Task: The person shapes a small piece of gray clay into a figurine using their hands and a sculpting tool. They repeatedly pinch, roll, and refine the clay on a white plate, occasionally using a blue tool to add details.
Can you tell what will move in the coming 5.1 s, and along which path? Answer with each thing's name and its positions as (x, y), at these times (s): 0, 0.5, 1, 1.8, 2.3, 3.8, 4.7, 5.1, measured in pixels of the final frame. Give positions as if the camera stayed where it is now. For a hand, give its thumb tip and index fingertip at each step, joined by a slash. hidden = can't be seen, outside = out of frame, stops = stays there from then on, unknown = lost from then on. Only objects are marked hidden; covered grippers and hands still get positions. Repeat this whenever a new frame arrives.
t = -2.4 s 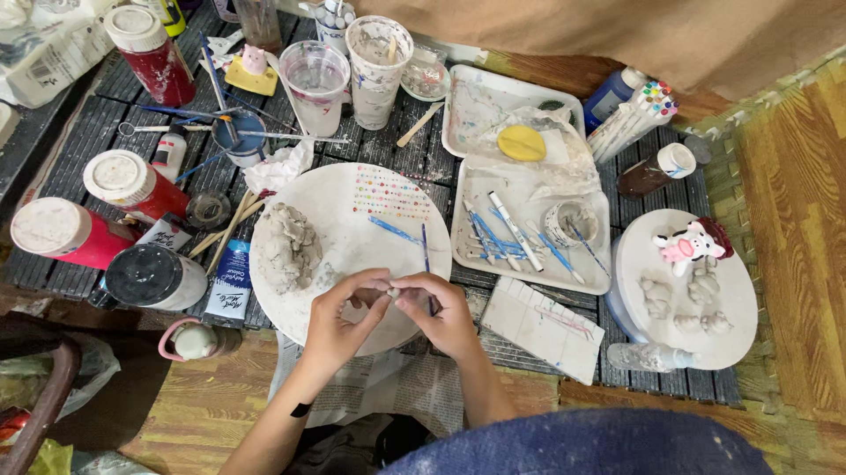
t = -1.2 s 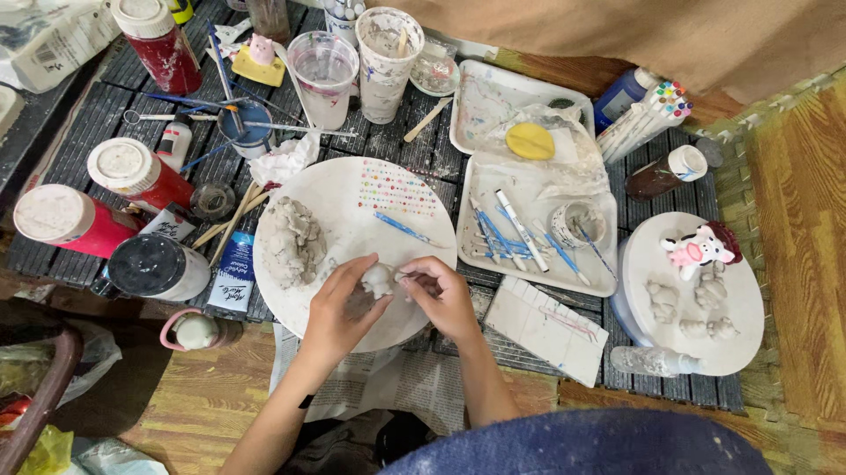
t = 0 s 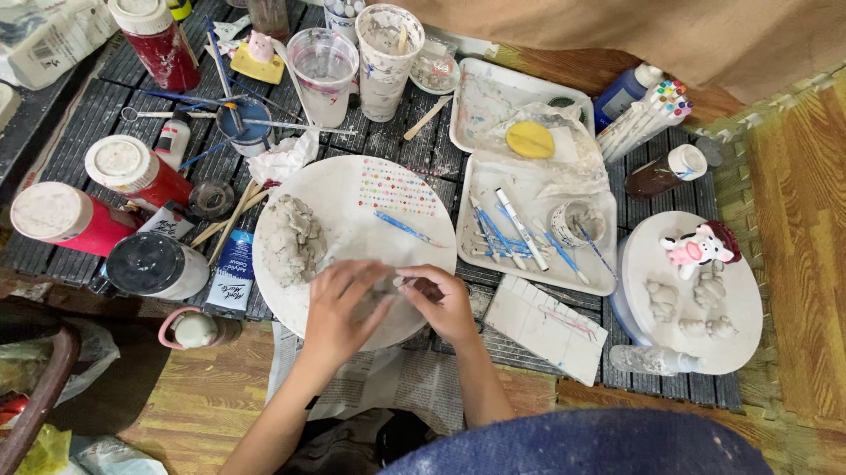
left hand: (390, 301)/(382, 271) (391, 301)/(394, 285) (391, 305)/(394, 289) (391, 302)/(389, 287) (407, 295)/(402, 282) (389, 310)/(402, 299) (389, 307)/(403, 293) (387, 303)/(398, 288)
right hand: (402, 289)/(400, 271) (405, 296)/(405, 284) (401, 303)/(406, 292) (406, 295)/(406, 281) (424, 295)/(425, 273) (417, 300)/(418, 279) (414, 300)/(413, 283) (413, 297)/(412, 286)

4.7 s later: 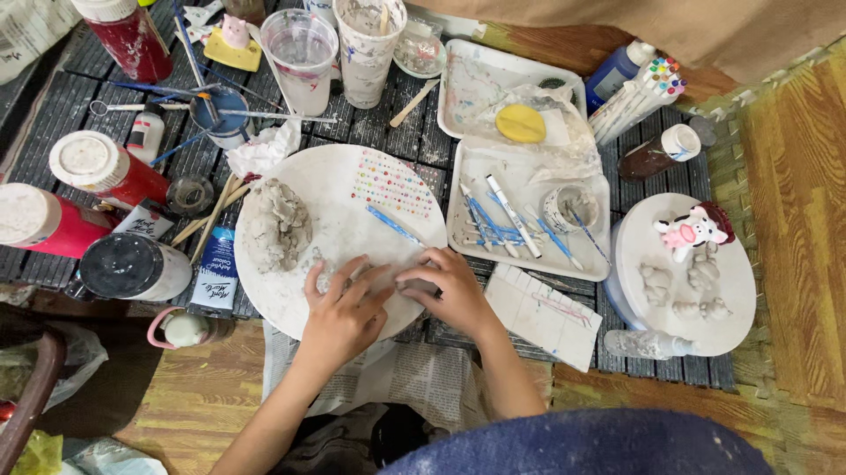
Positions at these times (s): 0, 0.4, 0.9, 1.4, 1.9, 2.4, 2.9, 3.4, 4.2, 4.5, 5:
small piece of gray clay: (399, 286) (396, 286) (391, 289) (390, 287) (384, 275) (383, 277) (383, 281) (383, 279) (386, 285) (382, 286) (389, 291)
left hand: (377, 305)/(390, 290) (374, 301)/(385, 286) (375, 307)/(371, 266) (376, 303)/(356, 260) (379, 300)/(359, 256) (376, 300)/(357, 258) (377, 301)/(359, 260) (377, 300)/(358, 259) (379, 299)/(374, 279) (376, 299)/(375, 281) (385, 305)/(386, 281)
right hand: (402, 296)/(401, 279) (401, 293)/(399, 282) (397, 297)/(390, 282) (393, 287)/(399, 279) (391, 283)/(388, 267) (389, 287)/(389, 269) (391, 288)/(386, 271) (389, 284)/(385, 270) (395, 291)/(395, 278) (392, 291)/(392, 284) (402, 293)/(399, 283)

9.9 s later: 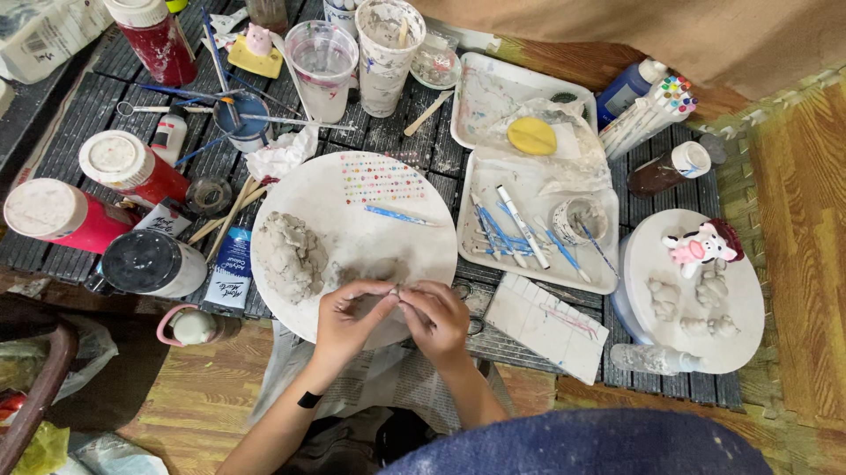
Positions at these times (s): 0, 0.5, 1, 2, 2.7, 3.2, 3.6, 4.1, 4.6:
small piece of gray clay: (394, 292) (394, 293) (394, 293) (393, 302) (385, 290) (369, 294) (366, 300) (351, 290) (361, 288)
left hand: (392, 302)/(390, 288) (390, 304)/(390, 290) (392, 305)/(392, 289) (384, 309)/(386, 287) (381, 294)/(383, 272) (368, 294)/(367, 277) (366, 302)/(364, 283) (351, 293)/(347, 272) (359, 294)/(356, 274)
right hand: (400, 300)/(405, 291) (403, 300)/(405, 293) (416, 286)/(416, 277) (401, 305)/(396, 296) (400, 83)/(406, 57) (473, 223)/(474, 217) (454, 323)/(469, 297) (481, 313)/(487, 303) (336, 25)/(339, 28)

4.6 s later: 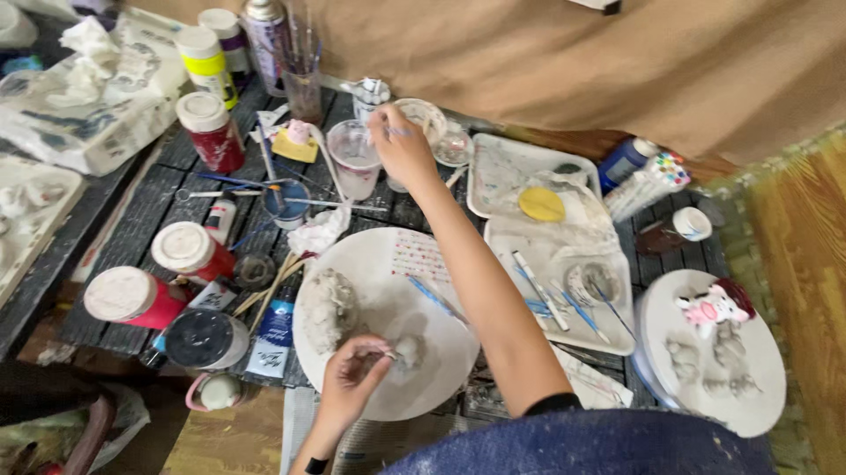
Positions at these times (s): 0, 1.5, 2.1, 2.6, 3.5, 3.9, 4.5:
small piece of gray clay: (393, 355) (417, 342) (421, 352) (428, 354) (423, 351) (425, 352) (434, 356)
thin dark blue paintbrush: (400, 132) (488, 304) (500, 320) (498, 309) (450, 336) (431, 346) (431, 346)
left hand: (391, 361)/(388, 341) (413, 351)/(415, 336) (421, 357)/(417, 344) (424, 362)/(421, 339) (419, 358)/(421, 343) (418, 361)/(419, 351) (429, 364)/(427, 354)
right hand: (373, 123)/(375, 125) (515, 284)/(501, 289) (527, 306)/(514, 306) (518, 295)/(505, 298) (443, 314)/(453, 302) (432, 360)/(428, 343) (438, 361)/(436, 349)

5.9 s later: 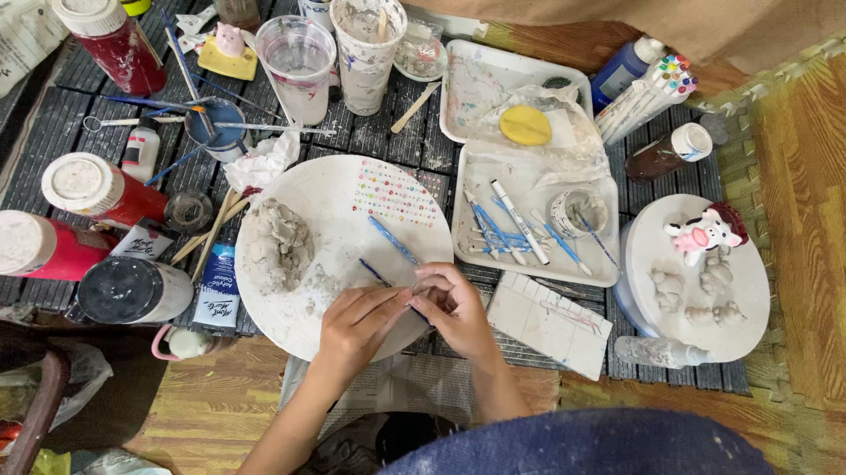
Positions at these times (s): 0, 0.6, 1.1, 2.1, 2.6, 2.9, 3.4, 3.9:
right hand: (413, 301)/(418, 273) (415, 305)/(411, 297) (414, 301)/(415, 281) (418, 302)/(418, 282) (405, 313)/(400, 301) (407, 307)/(397, 304) (409, 305)/(402, 301) (417, 304)/(408, 297)

